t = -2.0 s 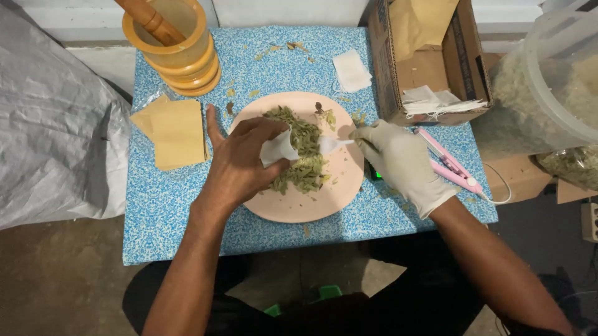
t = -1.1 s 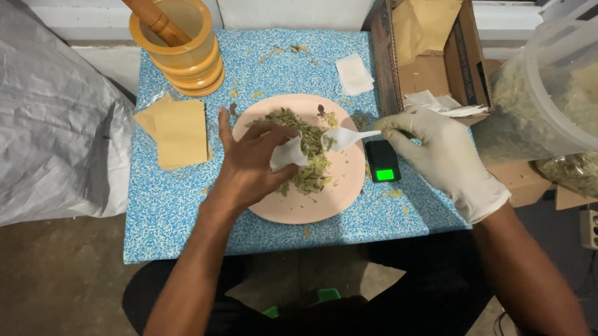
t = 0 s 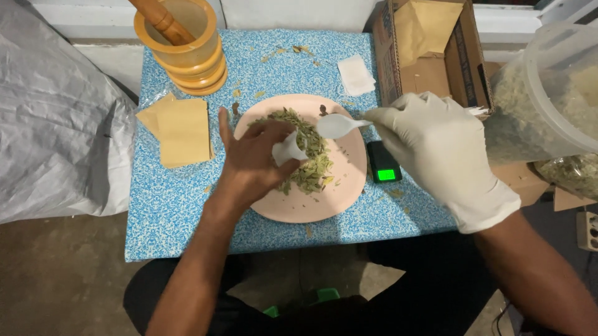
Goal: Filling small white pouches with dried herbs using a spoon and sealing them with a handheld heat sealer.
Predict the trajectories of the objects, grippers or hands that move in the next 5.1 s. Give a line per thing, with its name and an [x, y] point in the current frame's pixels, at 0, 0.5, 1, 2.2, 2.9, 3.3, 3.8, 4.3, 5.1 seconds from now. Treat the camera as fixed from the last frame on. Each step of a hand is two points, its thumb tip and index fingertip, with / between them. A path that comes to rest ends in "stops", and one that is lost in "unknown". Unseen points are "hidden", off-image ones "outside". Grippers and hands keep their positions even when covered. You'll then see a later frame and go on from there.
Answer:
white plastic spoon: [342, 125] [349, 159] [340, 155] [331, 136] [326, 131] [347, 143] [334, 161] [339, 158] [337, 153]
left hand: [300, 163]/[292, 134] [294, 159]/[287, 123] [296, 161]/[290, 124] [307, 169]/[298, 138] [309, 164]/[297, 139] [303, 161]/[290, 130] [292, 156]/[286, 119] [295, 158]/[288, 124] [297, 161]/[291, 127]
right hand: [377, 119]/[368, 111] [376, 153]/[371, 153] [368, 154]/[363, 148] [359, 121]/[359, 124] [366, 107]/[374, 134] [376, 136]/[370, 127] [359, 159]/[356, 155] [367, 155]/[361, 149] [365, 152]/[359, 147]

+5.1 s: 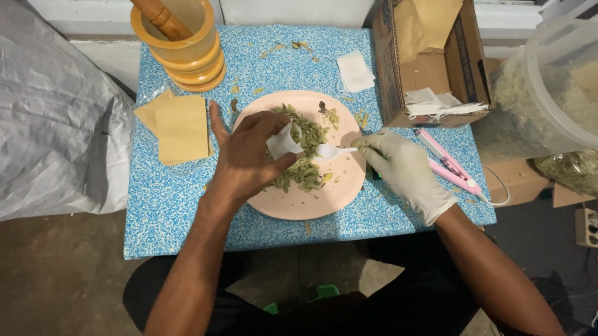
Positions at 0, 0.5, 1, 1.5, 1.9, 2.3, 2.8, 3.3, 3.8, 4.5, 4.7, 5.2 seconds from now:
white plastic spoon: [335, 150] [336, 150] [353, 139] [336, 138] [327, 140] [327, 131] [330, 146] [314, 166] [314, 170] [319, 171] stops
small white pouch: [283, 143] [284, 142] [291, 148] [297, 153] [298, 154] [293, 152] [284, 138] [290, 137] [293, 138] [305, 135] [312, 134] [314, 140]
left hand: [295, 158]/[289, 123] [295, 157]/[289, 121] [302, 161]/[297, 128] [316, 164]/[302, 134] [308, 165]/[301, 136] [305, 164]/[297, 136] [297, 151]/[288, 117] [300, 149]/[290, 115] [307, 147]/[292, 113] [310, 149]/[305, 113] [298, 142]/[309, 117] [301, 145]/[313, 124]
right hand: [363, 148]/[358, 144] [364, 150]/[357, 145] [384, 134]/[376, 131] [372, 132]/[365, 130] [352, 114]/[366, 126] [374, 104]/[372, 125] [364, 150]/[350, 141] [339, 171]/[340, 165] [333, 174]/[340, 171] [316, 136]/[320, 129] [333, 127]/[331, 125] [331, 131]/[327, 122]

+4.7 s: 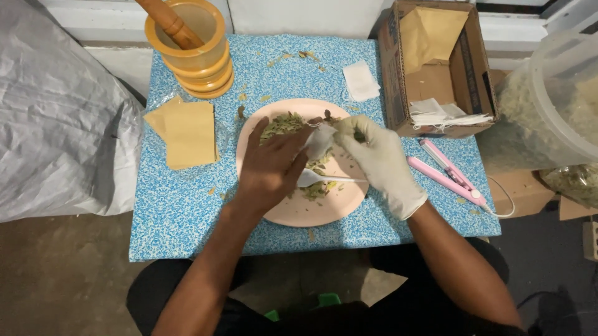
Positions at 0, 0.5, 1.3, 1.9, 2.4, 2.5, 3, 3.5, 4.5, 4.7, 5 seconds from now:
small white pouch: [319, 142] [321, 148] [397, 149] [361, 146] [337, 147] [335, 146] [327, 147] [321, 138] [316, 138] [316, 137] [321, 139]
left hand: [305, 149]/[316, 126] [307, 153]/[320, 132] [283, 131]/[281, 91] [328, 166]/[330, 151] [320, 153]/[317, 138] [317, 151]/[319, 144] [316, 152]/[308, 146] [308, 146]/[302, 144] [303, 147]/[296, 138] [302, 144]/[297, 137] [306, 143]/[302, 137]
right hand: [339, 135]/[337, 133] [337, 140]/[333, 131] [415, 139]/[412, 133] [380, 140]/[374, 134] [363, 138]/[352, 128] [359, 140]/[349, 130] [339, 146]/[340, 141] [362, 138]/[340, 122] [422, 179]/[402, 173] [424, 186]/[401, 178] [434, 168]/[417, 160]

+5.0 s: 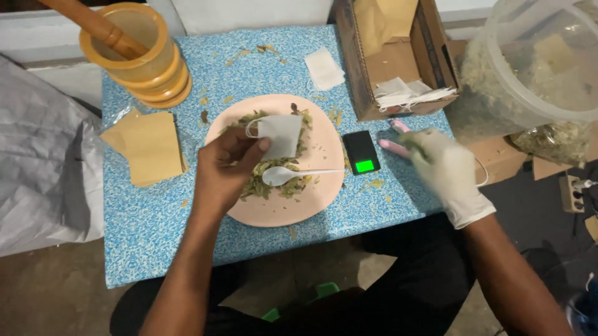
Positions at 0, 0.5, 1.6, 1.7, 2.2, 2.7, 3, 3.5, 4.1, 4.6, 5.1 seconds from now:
small white pouch: [279, 136] [291, 156] [334, 186] [335, 183] [367, 139] [364, 143] stops
pink handheld heat sealer: [400, 142] [412, 149] [424, 155] stops
left hand: [265, 143]/[262, 136] [275, 155]/[276, 144] [317, 183]/[322, 180] [314, 180]/[317, 169] [262, 147]/[266, 124] [257, 145]/[261, 125] [259, 136]/[260, 123] [253, 132]/[257, 122] [250, 132]/[258, 122] [254, 135]/[261, 124] [258, 139]/[263, 126]
right hand: [401, 149]/[384, 142] [405, 131]/[414, 125] [334, 194]/[333, 184] [337, 179]/[334, 172] [368, 139]/[372, 137] [394, 120]/[396, 127] [354, 107]/[338, 97] [360, 111]/[348, 106] [395, 125]/[390, 130] [382, 134]/[388, 139] [378, 141]/[383, 142]

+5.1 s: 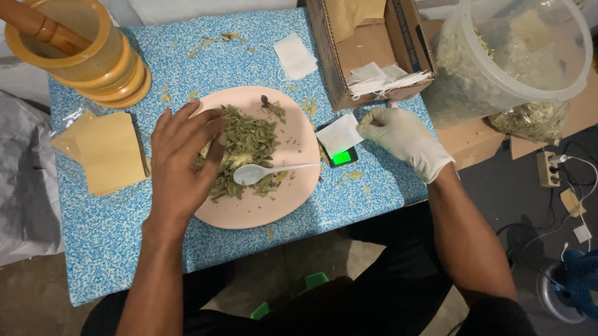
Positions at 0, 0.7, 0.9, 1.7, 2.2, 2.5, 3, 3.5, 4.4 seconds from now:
white plastic spoon: [265, 171] [265, 171] [265, 171] [265, 171] [265, 168] [286, 199] [277, 172] [286, 148] [280, 138]
small white pouch: [339, 134] [265, 152] [258, 148] [205, 116] [186, 114] [185, 113] [196, 116] [221, 133] [250, 148]
left hand: [224, 138]/[228, 123] [277, 171]/[253, 123] [263, 161]/[253, 134] [202, 129]/[195, 110] [181, 125]/[178, 105] [178, 125]/[177, 104] [188, 127]/[187, 106] [212, 141]/[212, 123] [243, 156]/[245, 135]
right hand: [356, 131]/[362, 131] [287, 153]/[296, 150] [280, 155]/[287, 154] [289, 159]/[288, 156] [286, 162]/[295, 168] [303, 184]/[306, 187] [298, 163]/[302, 162] [316, 144]/[315, 140] [312, 123]/[321, 125]

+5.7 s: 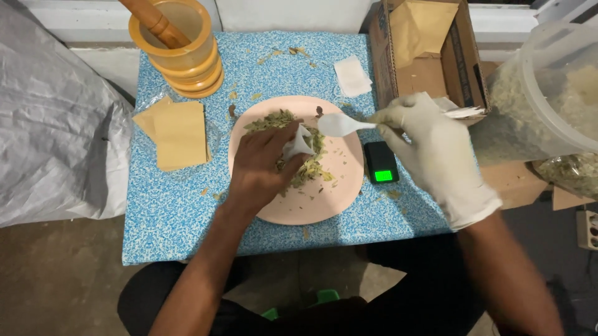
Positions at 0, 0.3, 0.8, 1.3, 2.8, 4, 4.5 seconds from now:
white plastic spoon: [345, 125] [313, 169] [321, 178] stops
small white pouch: [299, 143] [292, 137] [303, 142] [307, 145] [325, 162] [390, 155] [390, 155]
left hand: [304, 158]/[296, 125] [301, 146]/[289, 116] [312, 153]/[299, 124] [309, 154]/[303, 124] [312, 152]/[318, 146] [249, 116]/[260, 103] [280, 133]/[283, 115]
right hand: [380, 128]/[374, 119] [336, 172]/[336, 168] [335, 165]/[335, 130] [317, 161]/[326, 129] [337, 164]/[341, 151] [421, 140]/[422, 141] [395, 124]/[384, 116]

